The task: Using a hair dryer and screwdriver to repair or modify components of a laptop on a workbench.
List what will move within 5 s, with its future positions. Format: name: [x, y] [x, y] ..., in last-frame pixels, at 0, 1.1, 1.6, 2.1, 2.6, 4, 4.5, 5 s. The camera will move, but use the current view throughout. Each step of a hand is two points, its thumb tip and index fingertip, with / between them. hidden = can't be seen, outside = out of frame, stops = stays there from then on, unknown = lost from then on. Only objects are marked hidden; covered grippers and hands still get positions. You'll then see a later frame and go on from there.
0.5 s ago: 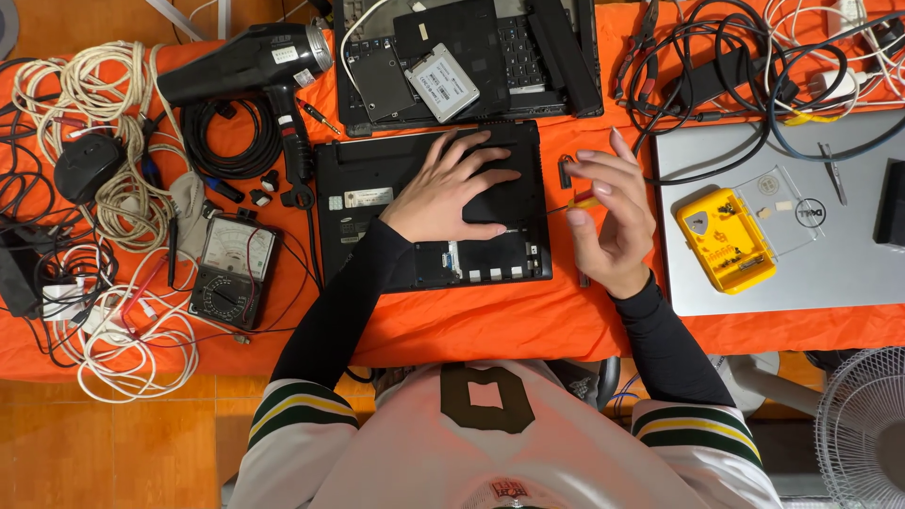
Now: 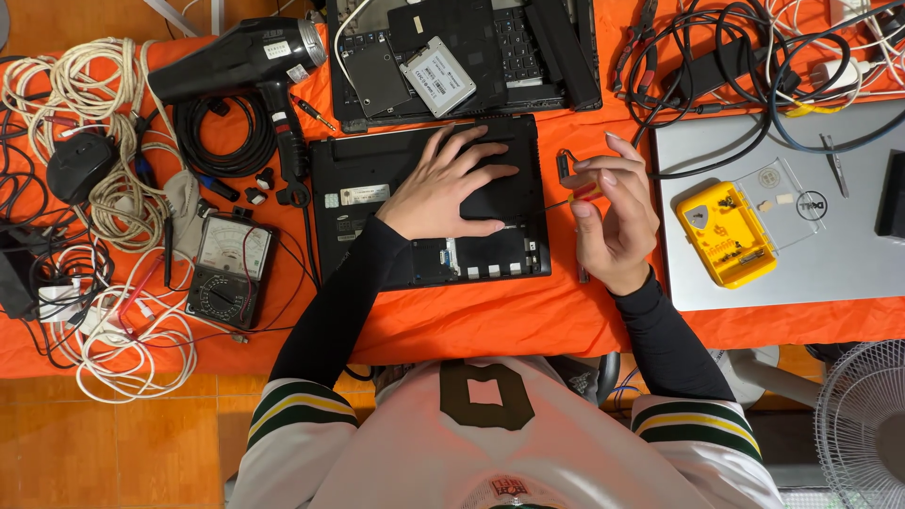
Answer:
right hand: [573, 200]/[595, 171] [577, 204]/[606, 171] [563, 210]/[593, 177] [567, 211]/[589, 186] [564, 214]/[589, 189] [560, 214]/[587, 186] [564, 212]/[590, 187] [547, 222]/[581, 205]

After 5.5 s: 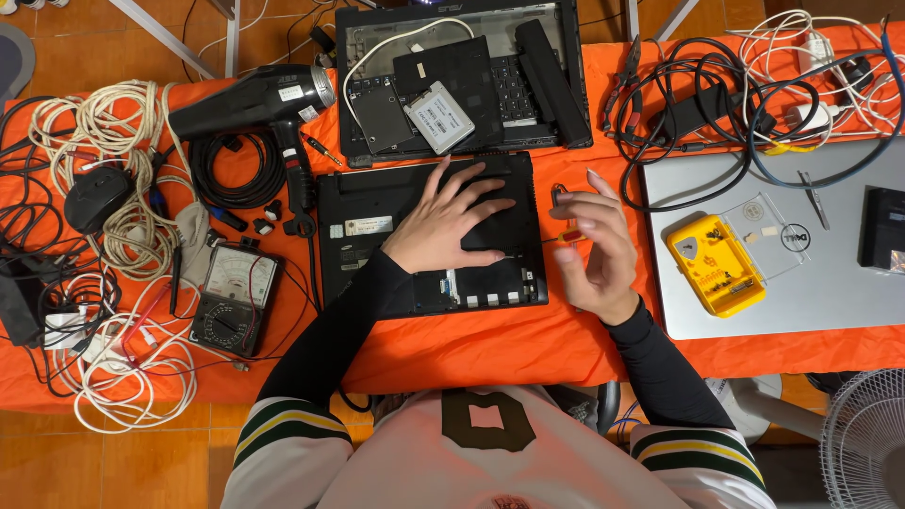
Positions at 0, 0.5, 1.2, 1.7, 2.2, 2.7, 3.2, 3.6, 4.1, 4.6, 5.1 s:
left hand: [500, 261]/[508, 203] [501, 261]/[509, 204] [500, 262]/[509, 204] [501, 263]/[508, 205] [499, 263]/[489, 182] stops

